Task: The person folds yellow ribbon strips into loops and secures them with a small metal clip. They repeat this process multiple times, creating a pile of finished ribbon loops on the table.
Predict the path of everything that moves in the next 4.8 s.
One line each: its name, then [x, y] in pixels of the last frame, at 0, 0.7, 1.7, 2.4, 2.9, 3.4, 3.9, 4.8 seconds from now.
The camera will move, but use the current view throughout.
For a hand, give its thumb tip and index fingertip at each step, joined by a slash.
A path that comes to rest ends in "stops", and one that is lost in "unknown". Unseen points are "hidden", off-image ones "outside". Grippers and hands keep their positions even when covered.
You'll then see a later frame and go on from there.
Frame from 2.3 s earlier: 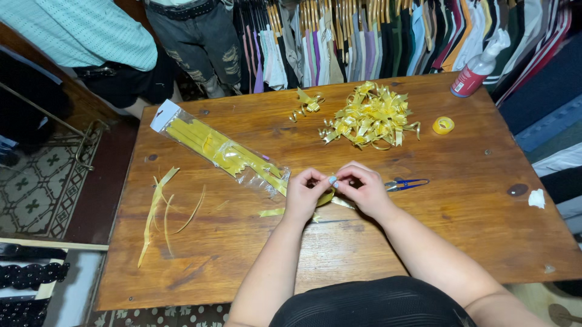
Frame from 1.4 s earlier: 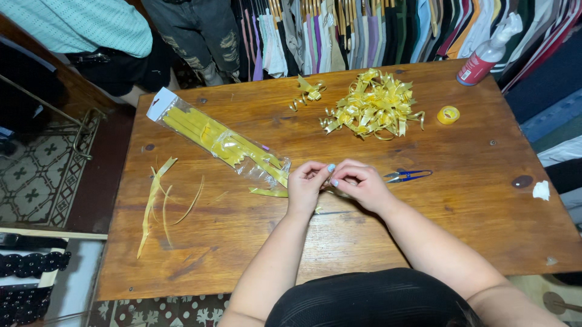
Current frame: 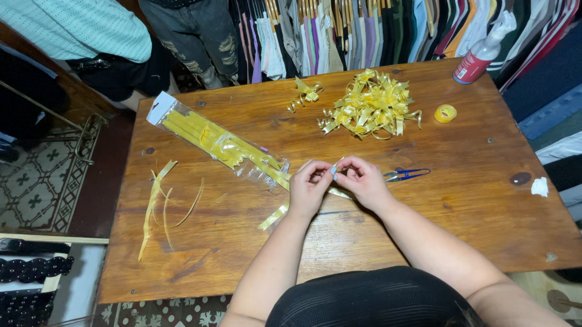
flat yellow ribbon strip: [283, 211] [282, 195] [284, 197] [316, 170] [332, 203] [346, 216] [350, 215] [325, 201]
left hand: [333, 170]/[332, 167] [339, 174]/[340, 173] [335, 171]/[336, 171] [300, 160]/[303, 163] [330, 168]/[325, 160] [346, 183]/[335, 155] [346, 189]/[342, 162] [337, 171]/[339, 159]
right hand: [334, 176]/[337, 169] [337, 178]/[340, 171] [342, 168]/[340, 165] [354, 153]/[352, 153] [351, 156]/[349, 155] [352, 154]/[350, 155] [354, 153]/[351, 153] [359, 154]/[356, 152]

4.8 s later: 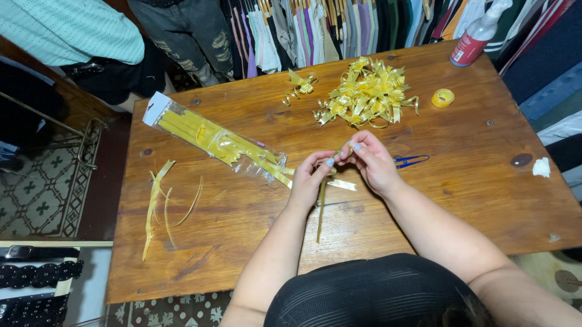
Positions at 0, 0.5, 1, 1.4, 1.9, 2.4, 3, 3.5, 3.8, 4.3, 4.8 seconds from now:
flat yellow ribbon strip: [323, 193] [316, 214] [336, 174] [344, 186] [336, 189] [307, 216] [319, 176] [327, 193] [310, 186] [157, 194] [165, 214]
thin yellow ribbon drawstring: hidden hidden hidden hidden [359, 152] [434, 54] [382, 166] [336, 170] [331, 158] [161, 172] [152, 203]
yellow pull-bow ribbon: [331, 182] [331, 182] [331, 182] [331, 182] [331, 182] [331, 182] [331, 182] [331, 182] [331, 182] [331, 182] [308, 181]
left hand: [333, 162]/[335, 150] [333, 168]/[336, 163] [334, 166]/[335, 165] [342, 171]/[342, 167] [345, 176]/[345, 177] [349, 189]/[346, 192] [326, 157]/[325, 155] [325, 159]/[327, 161] [318, 166]/[320, 166] [155, 172]/[157, 175] [252, 169]/[254, 159]
right hand: [355, 144]/[352, 142] [356, 140]/[354, 140] [380, 123]/[377, 123] [373, 126]/[369, 126] [388, 113]/[386, 114] [470, 65]/[467, 70] [382, 123]/[378, 123] [352, 132]/[349, 133] [358, 129]/[357, 129] [358, 149]/[358, 148] [334, 185]/[331, 163]

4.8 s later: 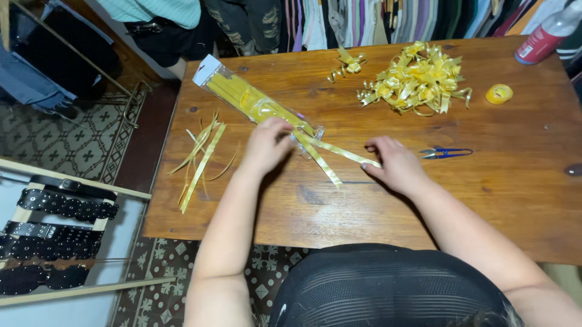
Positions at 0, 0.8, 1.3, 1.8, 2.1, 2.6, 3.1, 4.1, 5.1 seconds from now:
yellow pull-bow ribbon: [346, 153] [403, 156] [427, 151] [421, 130] [419, 133] [417, 145] [425, 156] [423, 159] [426, 155]
left hand: [289, 139]/[293, 129] [387, 162]/[387, 158] [414, 155]/[418, 151] [408, 141]/[412, 145] [404, 142]/[408, 145] [399, 143]/[409, 139] [405, 153]/[414, 146] [399, 148]/[410, 147] [412, 148]/[407, 138]
right hand: [366, 168]/[367, 145] [403, 147]/[411, 136] [422, 140]/[426, 136] [419, 137]/[425, 126] [416, 134]/[422, 129] [414, 138]/[409, 146] [409, 147]/[415, 140] [411, 149]/[412, 143] [417, 146]/[411, 145]

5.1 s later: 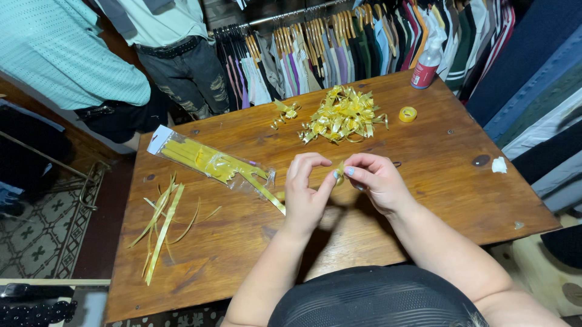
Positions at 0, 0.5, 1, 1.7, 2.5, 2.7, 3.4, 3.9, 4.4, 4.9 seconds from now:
yellow pull-bow ribbon: [339, 173] [338, 170] [330, 193] [322, 205] [343, 199] [335, 212] [339, 206] [346, 207] [342, 202] [342, 203]
left hand: [335, 170]/[329, 163] [336, 176]/[335, 168] [329, 168]/[330, 166] [334, 172]/[334, 170] [340, 188]/[332, 172] [342, 191]/[337, 177] [340, 196]/[338, 181] [346, 196]/[339, 187] [341, 196]/[333, 185] [341, 197]/[342, 191]
right hand: [346, 168]/[342, 169] [342, 172]/[340, 169] [344, 171]/[342, 171] [340, 162]/[336, 157] [338, 167]/[339, 164] [343, 155]/[344, 151] [356, 112]/[357, 113] [389, 64]/[391, 69] [373, 65]/[374, 67] [377, 89]/[377, 90]

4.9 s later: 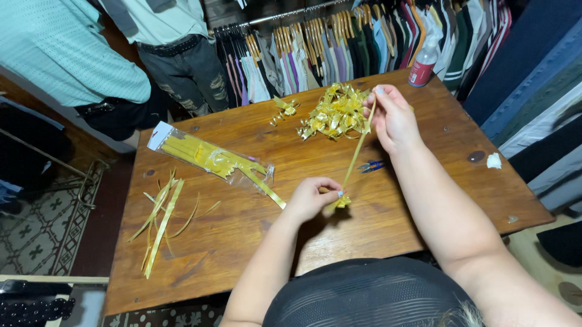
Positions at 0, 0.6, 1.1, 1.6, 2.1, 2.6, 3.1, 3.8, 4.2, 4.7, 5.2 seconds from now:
yellow pull-bow ribbon: [342, 201] [337, 174] [332, 175] [334, 187] [338, 188] [339, 182] [331, 181] [331, 176] [326, 172] [324, 172] [335, 154]
left hand: [341, 195]/[342, 189] [327, 180]/[325, 181] [332, 178]/[331, 176] [336, 179]/[335, 178] [337, 178]/[336, 178] [334, 172]/[335, 170] [323, 170]/[322, 172] [329, 173]/[326, 170] [324, 177]/[324, 178] [324, 184]/[320, 184] [332, 158]/[333, 153]
right hand: [377, 89]/[377, 89] [329, 178]/[334, 174] [332, 181]/[347, 186] [351, 154]/[351, 133] [337, 177]/[338, 160] [339, 167]/[342, 155] [341, 169]/[337, 171] [333, 175]/[334, 175] [330, 176]/[328, 172] [329, 181]/[323, 176] [338, 158]/[336, 153]

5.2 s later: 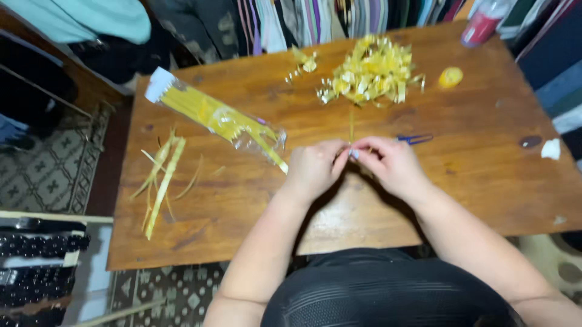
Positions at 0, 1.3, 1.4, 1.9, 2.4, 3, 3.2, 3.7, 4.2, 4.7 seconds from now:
yellow pull-bow ribbon: [351, 150] [347, 146] [347, 146] [341, 173] [350, 177] [343, 176] [340, 174] [356, 196] [352, 168] [360, 179]
left hand: [348, 155]/[349, 149] [344, 154]/[346, 150] [343, 156]/[346, 150] [333, 164]/[336, 160] [321, 169]/[325, 165] [309, 178]/[310, 177] [306, 174]/[307, 176] [349, 193]/[350, 202] [341, 169]/[340, 162] [350, 177]/[351, 174]
right hand: [354, 155]/[352, 149] [348, 160]/[350, 150] [347, 157]/[350, 153] [360, 166]/[361, 179] [412, 164]/[412, 182] [417, 164]/[424, 180] [412, 161]/[419, 176] [381, 151]/[385, 168] [381, 222]/[370, 243] [366, 172]/[350, 172]

